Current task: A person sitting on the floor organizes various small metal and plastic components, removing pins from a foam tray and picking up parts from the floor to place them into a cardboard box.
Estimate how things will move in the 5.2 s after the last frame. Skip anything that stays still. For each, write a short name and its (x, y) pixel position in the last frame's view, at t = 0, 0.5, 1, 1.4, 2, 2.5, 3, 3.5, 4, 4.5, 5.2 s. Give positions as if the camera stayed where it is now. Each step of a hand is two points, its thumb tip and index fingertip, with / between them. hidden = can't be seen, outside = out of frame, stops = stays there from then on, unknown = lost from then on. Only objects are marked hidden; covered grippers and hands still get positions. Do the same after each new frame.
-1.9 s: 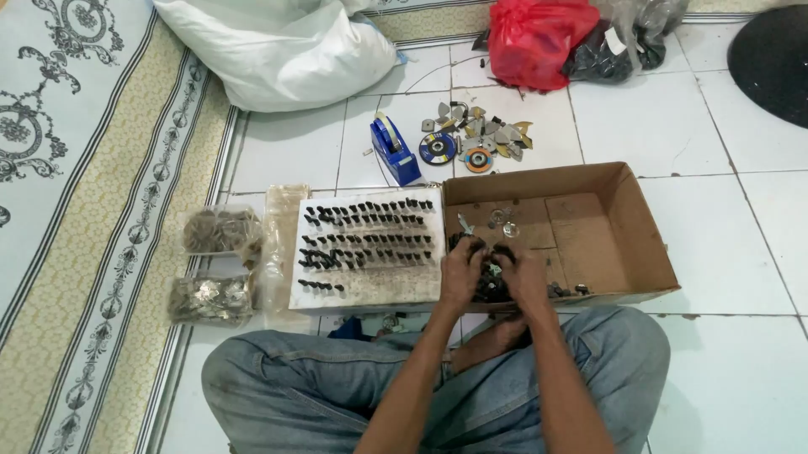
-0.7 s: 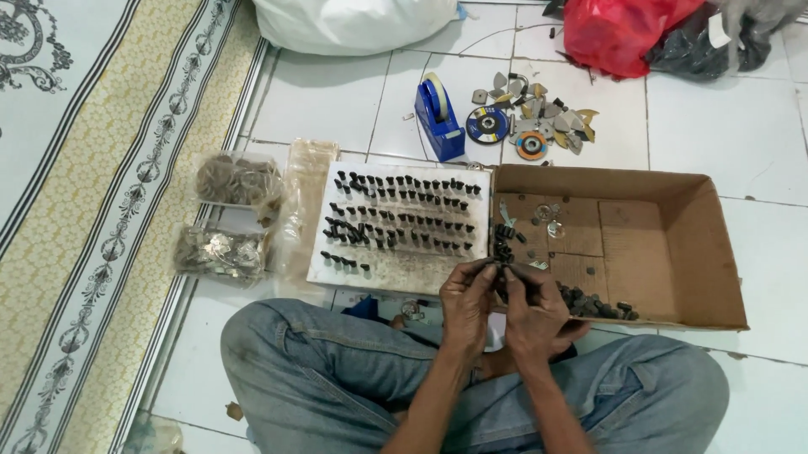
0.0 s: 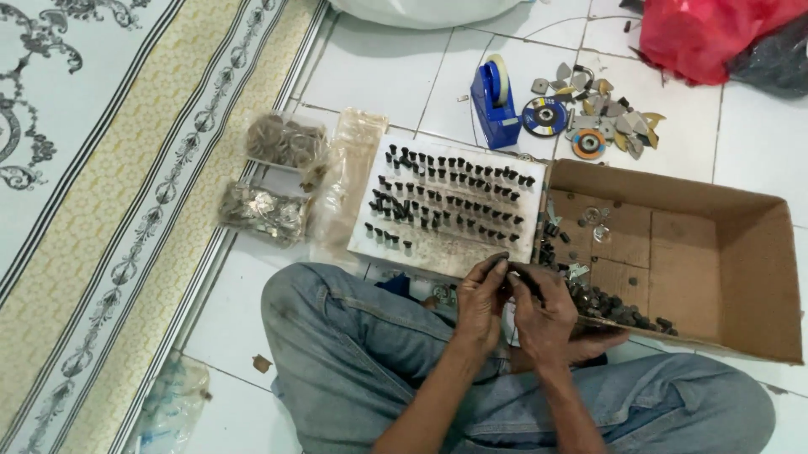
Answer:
small black-capped metal pin: (510, 265) (471, 262) (432, 246) (417, 246) stops
left hand: (504, 267)/(505, 259) (457, 265)/(461, 260) (429, 268)/(431, 262) (420, 274)/(424, 267) (471, 271)/(475, 268) (565, 254)/(570, 251) (556, 267)/(559, 274) (556, 268)/(557, 279) stops
right hand: (518, 275)/(522, 263) (464, 274)/(460, 263) (425, 248)/(420, 241) (414, 252)/(404, 239) (533, 257)/(529, 245) (590, 277)/(595, 276) (565, 277)/(567, 272) (570, 272)/(572, 262) (556, 286)/(556, 280) (581, 278)/(583, 264) (617, 250)/(607, 241)

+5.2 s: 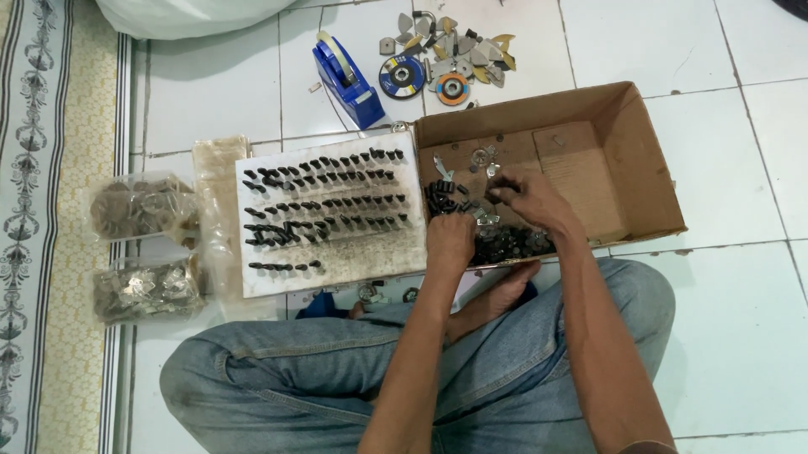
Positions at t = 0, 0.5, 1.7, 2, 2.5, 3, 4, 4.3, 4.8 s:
small black-capped metal pin: hidden hidden (493, 186) (488, 192) (476, 196) (479, 211) (357, 263) (337, 261) (333, 261)
left hand: (460, 230)/(463, 239) (460, 232)/(464, 240) (476, 204)/(464, 186) (476, 206)/(471, 195) (470, 207)/(467, 198) (479, 214)/(472, 207) (355, 302)/(336, 279) (340, 299)/(318, 275) (342, 298)/(333, 280)
right hand: (497, 193)/(487, 187) (468, 191)/(473, 190) (496, 188)/(499, 184) (489, 197)/(493, 183) (487, 201)/(491, 189) (487, 213)/(482, 206) (351, 274)/(342, 272) (334, 275)/(320, 270) (351, 269)/(344, 262)

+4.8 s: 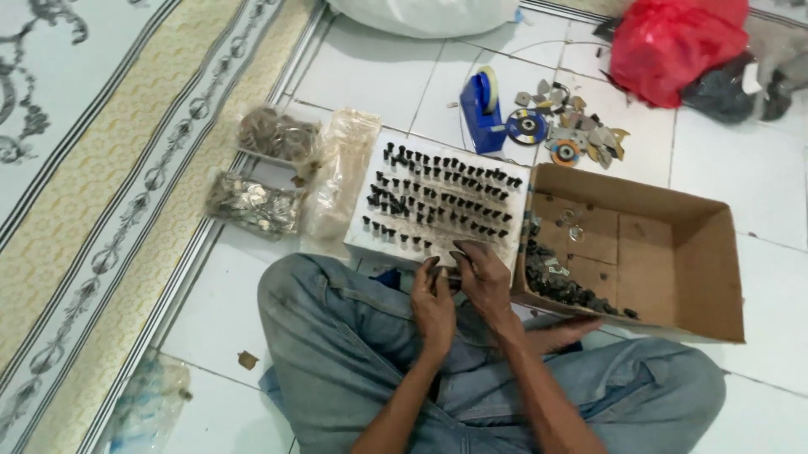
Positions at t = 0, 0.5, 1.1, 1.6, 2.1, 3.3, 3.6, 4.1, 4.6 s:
left hand: (439, 273)/(434, 256) (535, 266)/(544, 263) (540, 267)/(541, 274) (539, 267)/(548, 253) (541, 270)/(543, 276) (557, 251)/(565, 222) (558, 248)/(567, 229) stops
right hand: (458, 253)/(456, 243) (567, 269)/(566, 272) (547, 259)/(549, 266) (564, 256)/(567, 240) (564, 252)/(563, 253) (554, 253)/(555, 244) (542, 258)/(540, 242) (559, 257)/(560, 240) (553, 260)/(561, 244)

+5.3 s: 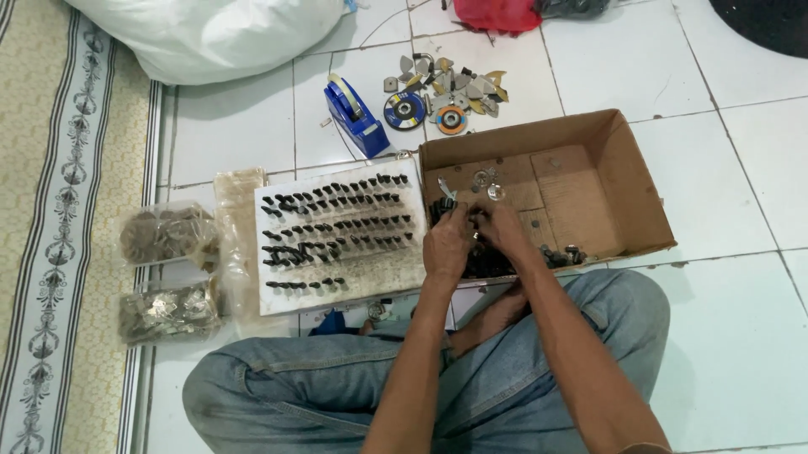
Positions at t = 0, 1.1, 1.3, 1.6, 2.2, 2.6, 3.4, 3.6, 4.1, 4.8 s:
small black-capped metal pin: hidden (477, 208) (480, 206) (480, 206) (462, 207) (463, 210) (439, 238) (405, 260) (356, 277) (351, 281)
left hand: (461, 234)/(465, 204) (463, 213)/(463, 202) (463, 209)/(460, 196) (460, 211)/(456, 204) (454, 210)/(455, 205) (456, 213)/(454, 208) (429, 247)/(432, 238) (389, 270)/(397, 259) (347, 307)/(338, 294) (360, 302)/(357, 288)
right hand: (473, 219)/(473, 214) (478, 214)/(478, 203) (482, 206)/(484, 196) (487, 202)/(489, 195) (472, 208)/(472, 205) (475, 209)/(471, 213) (440, 249)/(438, 242) (395, 271)/(388, 264) (345, 283)/(334, 281) (365, 278)/(356, 270)

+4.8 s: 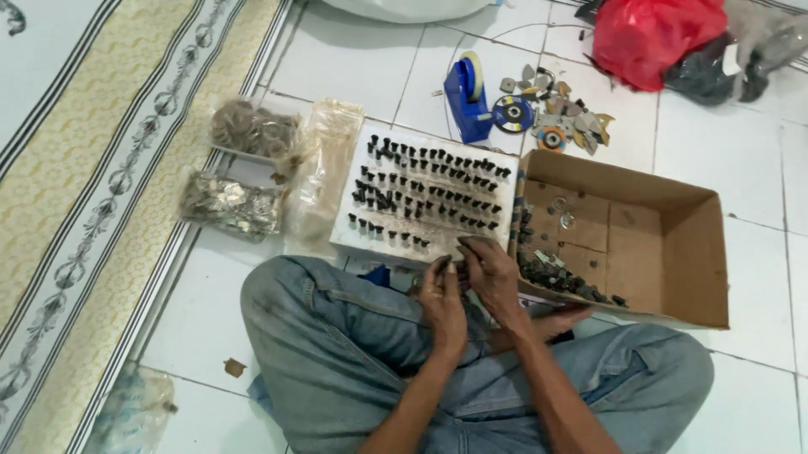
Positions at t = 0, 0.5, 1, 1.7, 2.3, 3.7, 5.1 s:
small black-capped metal pin: hidden hidden hidden hidden hidden (575, 249) (533, 250)
left hand: (449, 267)/(445, 254) (535, 263)/(546, 258) (538, 267)/(549, 252) (542, 266)/(546, 252) (543, 268)/(549, 248) (553, 241)/(553, 233) (534, 253)/(533, 247)
right hand: (465, 247)/(461, 237) (562, 268)/(562, 269) (555, 238)/(547, 249) (543, 234)/(540, 229) (552, 232)/(552, 219) (596, 250)/(598, 244) (544, 264)/(557, 250)

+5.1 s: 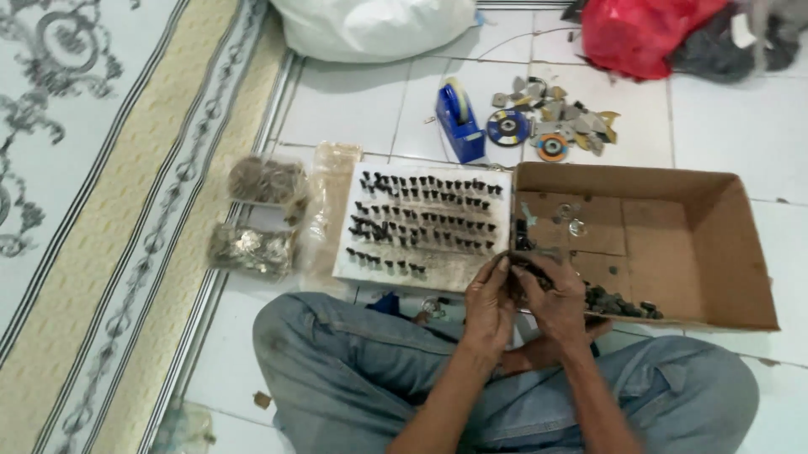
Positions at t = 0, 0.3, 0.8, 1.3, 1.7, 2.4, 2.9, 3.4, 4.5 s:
small black-capped metal pin: (510, 257) (460, 270) (416, 268) stops
left hand: (504, 262)/(505, 256) (457, 283)/(455, 270) (423, 299)/(410, 275) (424, 301)/(408, 275) (465, 290)/(466, 276) (526, 263)/(532, 256) (525, 268)/(527, 262) (527, 266)/(533, 259) (532, 287)/(524, 285)
right hand: (516, 272)/(527, 256) (467, 270)/(460, 266) (417, 272)/(410, 267) (422, 276)/(415, 263) (486, 249)/(489, 242) (547, 264)/(548, 266) (535, 289)/(544, 278) (564, 261)/(559, 254) (549, 254)/(546, 246)

